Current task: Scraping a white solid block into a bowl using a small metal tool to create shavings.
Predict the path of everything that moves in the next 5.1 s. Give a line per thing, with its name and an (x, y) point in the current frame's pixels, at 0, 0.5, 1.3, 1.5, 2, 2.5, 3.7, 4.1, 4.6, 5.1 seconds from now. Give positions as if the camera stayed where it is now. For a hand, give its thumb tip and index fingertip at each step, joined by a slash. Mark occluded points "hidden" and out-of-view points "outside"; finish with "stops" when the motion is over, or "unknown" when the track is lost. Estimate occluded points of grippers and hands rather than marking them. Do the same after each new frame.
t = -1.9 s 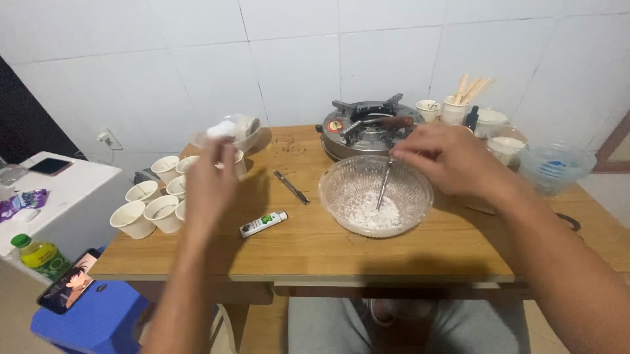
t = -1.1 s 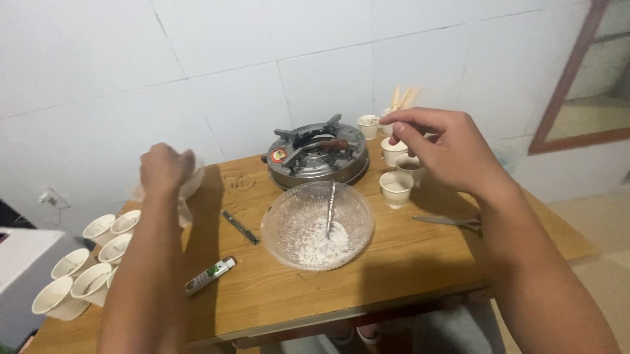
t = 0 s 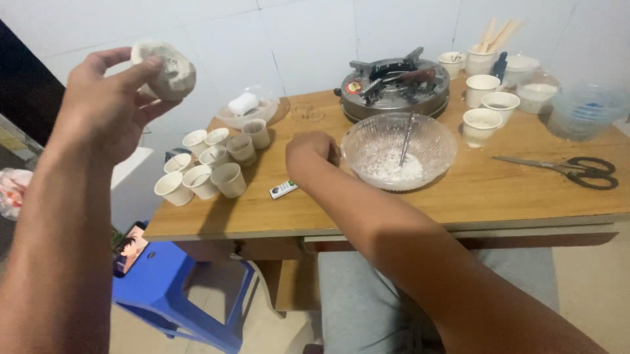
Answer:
round off-white solid block: (164, 71) (211, 29) (368, 67) (363, 74) (369, 83) (368, 84) (374, 85) stops
slim metal utility knife: hidden hidden (437, 36) (437, 42) (436, 55) (436, 61) (428, 68) (429, 70) (421, 70) (413, 63)
left hand: (158, 59)/(137, 51) (179, 43)/(188, 23) (364, 67)/(346, 49) (360, 76)/(342, 55) (365, 82)/(352, 61) (365, 82)/(351, 60) (373, 83)/(359, 57) (368, 82)/(355, 57) (370, 83)/(359, 58) (371, 86)/(358, 61)
right hand: (313, 167)/(311, 166) (340, 81)/(325, 78) (450, 74)/(437, 61) (444, 79)/(435, 65) (440, 79)/(429, 75) (437, 86)/(424, 69) (430, 105)/(414, 71) (431, 105)/(416, 73) (434, 101)/(430, 42) (434, 95)/(425, 71)

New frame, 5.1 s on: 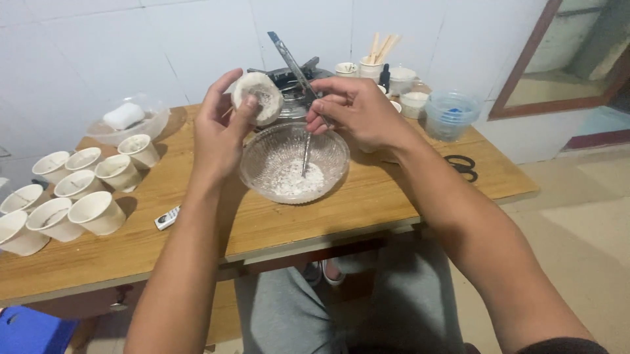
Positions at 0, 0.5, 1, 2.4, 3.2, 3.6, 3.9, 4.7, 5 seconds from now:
round off-white solid block: (258, 98) (260, 96) (284, 88) (258, 105) (260, 110) stops
slim metal utility knife: (298, 73) (309, 67) (315, 54) (293, 114) stops
left hand: (255, 97)/(239, 70) (264, 101)/(249, 67) (298, 126)/(269, 63) (284, 136)/(249, 76) (282, 142)/(254, 81) (282, 142)/(255, 84) stops
right hand: (320, 105)/(311, 81) (312, 101)/(305, 92) (311, 83)/(305, 83) (301, 106)/(292, 103) (300, 105)/(296, 103) stops

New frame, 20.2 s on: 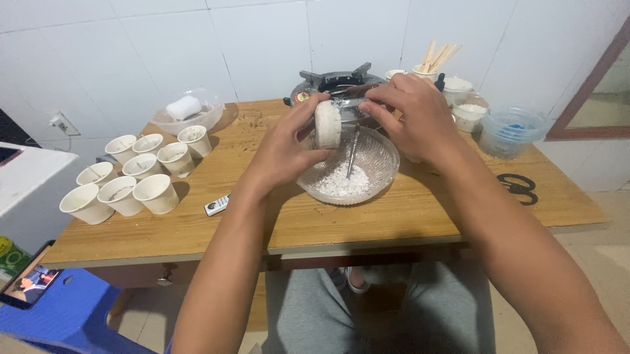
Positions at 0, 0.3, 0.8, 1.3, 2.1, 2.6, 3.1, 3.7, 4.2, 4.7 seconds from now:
round off-white solid block: (328, 124) (328, 124) (325, 115) (316, 107) (289, 85) (300, 95) (307, 98) (316, 89) (323, 97) (308, 97)
slim metal utility knife: (356, 102) (356, 105) (364, 94) (363, 112) (403, 86) (395, 105) (387, 126) (364, 52) (363, 87) (365, 77)
left hand: (326, 159)/(330, 97) (324, 158)/(330, 97) (335, 148)/(328, 89) (326, 133)/(314, 88) (307, 109)/(274, 62) (317, 110)/(292, 79) (323, 110)/(300, 84) (340, 120)/(310, 59) (349, 133)/(319, 70) (334, 115)/(304, 76)
right hand: (365, 102)/(365, 98) (365, 104)/(365, 100) (373, 100)/(368, 93) (369, 116)/(370, 136) (434, 119)/(452, 119) unknown

